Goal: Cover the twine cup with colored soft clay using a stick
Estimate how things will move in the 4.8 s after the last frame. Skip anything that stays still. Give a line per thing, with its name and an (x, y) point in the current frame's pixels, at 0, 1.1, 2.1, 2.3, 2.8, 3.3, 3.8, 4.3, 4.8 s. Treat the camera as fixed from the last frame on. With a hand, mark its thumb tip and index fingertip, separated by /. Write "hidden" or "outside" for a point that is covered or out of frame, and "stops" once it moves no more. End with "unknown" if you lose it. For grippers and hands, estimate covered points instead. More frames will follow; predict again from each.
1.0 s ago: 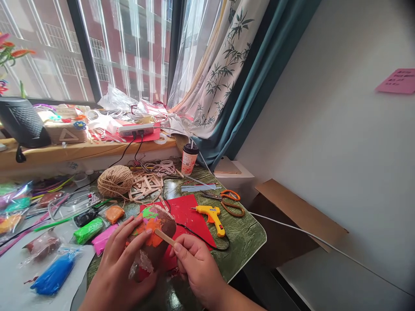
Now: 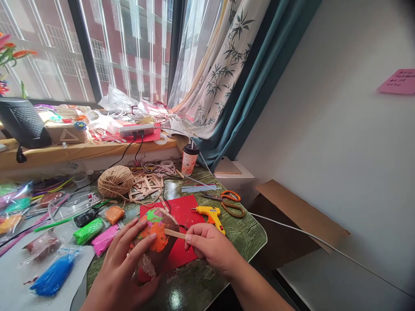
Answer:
wooden craft stick: (177, 234) (166, 241) (168, 239) (163, 242) (165, 239) (160, 244) (157, 249) (156, 256) (160, 259)
left hand: (152, 259)/(154, 237) (151, 259)/(147, 229) (146, 256)/(151, 232) (146, 255)/(150, 233) (148, 253)/(151, 232) (149, 254)/(151, 232) (148, 255)/(150, 230) stops
right hand: (181, 237)/(187, 248) (176, 238)/(175, 255) (175, 240)/(174, 257) (170, 251)/(165, 267) (169, 249)/(166, 268) (165, 258)/(159, 274) (160, 263)/(154, 283) (160, 266)/(155, 288) (164, 264)/(163, 291)

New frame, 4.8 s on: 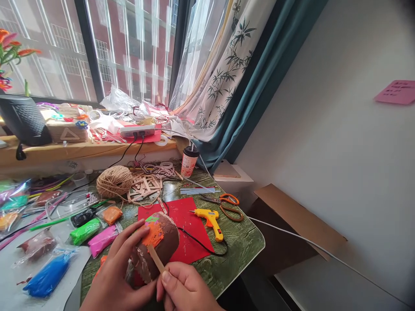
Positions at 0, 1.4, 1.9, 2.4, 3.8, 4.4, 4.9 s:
brown clay-covered twine cup: (156, 245) (151, 244) (151, 245) (151, 246) (148, 240) (138, 233) (141, 237)
wooden craft stick: (157, 261) (154, 254) (155, 256) (155, 256) (153, 246) (153, 257) (150, 246)
left hand: (152, 266)/(148, 229) (148, 260)/(138, 224) unknown
right hand: (161, 266)/(160, 294) (159, 259)/(160, 286) (159, 261)/(159, 286) (160, 264)/(160, 290) (156, 252)/(154, 275) (159, 262)/(159, 288) (156, 254)/(153, 277)

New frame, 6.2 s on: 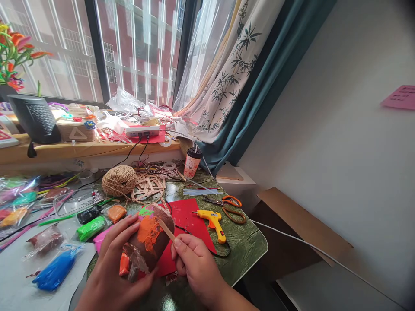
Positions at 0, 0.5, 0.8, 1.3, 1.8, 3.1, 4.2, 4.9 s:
brown clay-covered twine cup: (149, 238) (151, 240) (151, 240) (153, 242) (153, 241) (165, 245) (160, 257) (153, 257)
wooden craft stick: (167, 231) (166, 234) (165, 237) (164, 238) (164, 238) (202, 221) (198, 224) (193, 223)
left hand: (149, 257)/(140, 225) (148, 257)/(140, 226) (147, 257)/(140, 226) (148, 259)/(144, 229) (148, 260)/(144, 229) (154, 266)/(148, 228) (154, 264)/(147, 224) (149, 275)/(140, 220)
right hand: (174, 235)/(174, 257) (173, 240)/(171, 263) (170, 244)/(168, 267) (171, 243)/(170, 266) (169, 243)/(168, 268) (190, 226)/(184, 229) (171, 249)/(179, 235) (160, 260)/(177, 237)

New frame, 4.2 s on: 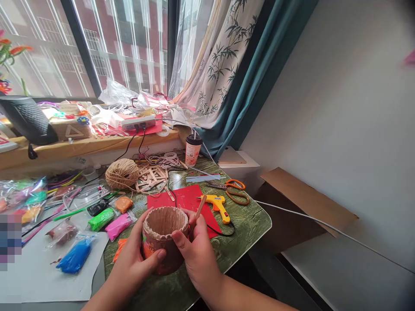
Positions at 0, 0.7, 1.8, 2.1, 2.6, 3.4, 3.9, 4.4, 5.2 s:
brown clay-covered twine cup: (166, 240) (159, 241) (150, 257) (149, 258) (164, 249) (168, 255) stops
wooden craft stick: (200, 208) (195, 207) (186, 215) (190, 220) (186, 208) stops
left hand: (161, 246)/(152, 212) (157, 256)/(145, 209) (106, 231)/(142, 217) (94, 250)/(134, 223) (137, 232)/(153, 208) (153, 249)/(158, 222) (158, 249)/(157, 226) (156, 247)/(158, 225) (160, 244)/(157, 229)
right hand: (175, 232)/(183, 219) (164, 243)/(180, 221) (156, 266)/(169, 227) (150, 279)/(169, 230) (184, 213)/(170, 220) (186, 213)/(171, 222) (185, 214)/(175, 222) (185, 213)/(177, 224) (183, 214)/(173, 225)

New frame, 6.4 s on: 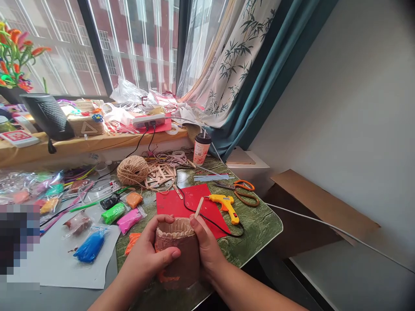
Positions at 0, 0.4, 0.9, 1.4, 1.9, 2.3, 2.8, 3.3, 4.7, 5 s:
brown clay-covered twine cup: (177, 253) (171, 253) (165, 255) (175, 246) (177, 234) (165, 224) (166, 226) (167, 227) (170, 230) (172, 233)
wooden craft stick: (198, 208) (198, 208) (203, 214) (186, 210) (214, 192) (199, 195) (197, 197) (197, 196) stops
left hand: (177, 249)/(170, 222) (143, 214)/(165, 212) (131, 239)/(159, 215) (146, 222)/(164, 209) (178, 253)/(159, 206) (173, 237)/(150, 202) (171, 237)/(154, 208) (170, 237)/(154, 211) (174, 241)/(157, 213) (176, 245)/(160, 214)
right hand: (191, 216)/(186, 221) (185, 221)/(186, 222) (172, 256)/(181, 223) (193, 205)/(166, 224) (201, 197)/(198, 203) (180, 228)/(189, 211) (176, 221)/(180, 204) (174, 214)/(179, 204) (177, 214)/(183, 205) (180, 212)/(186, 206)

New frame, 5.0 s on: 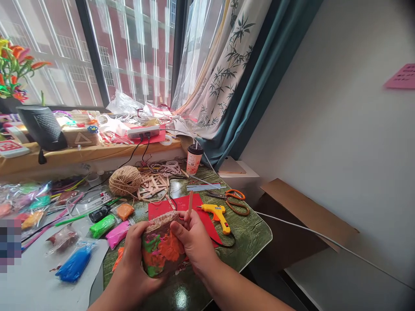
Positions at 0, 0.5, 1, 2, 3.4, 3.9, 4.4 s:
left hand: (167, 258)/(152, 225) (167, 256)/(153, 223) (166, 256)/(155, 224) (161, 263)/(156, 227) (162, 254)/(154, 223) stops
right hand: (171, 223)/(177, 217) (169, 240)/(174, 220) (172, 219)/(176, 222) (180, 221)/(186, 226) (162, 224)/(175, 221) (168, 241)/(175, 221) (160, 233)/(174, 222)

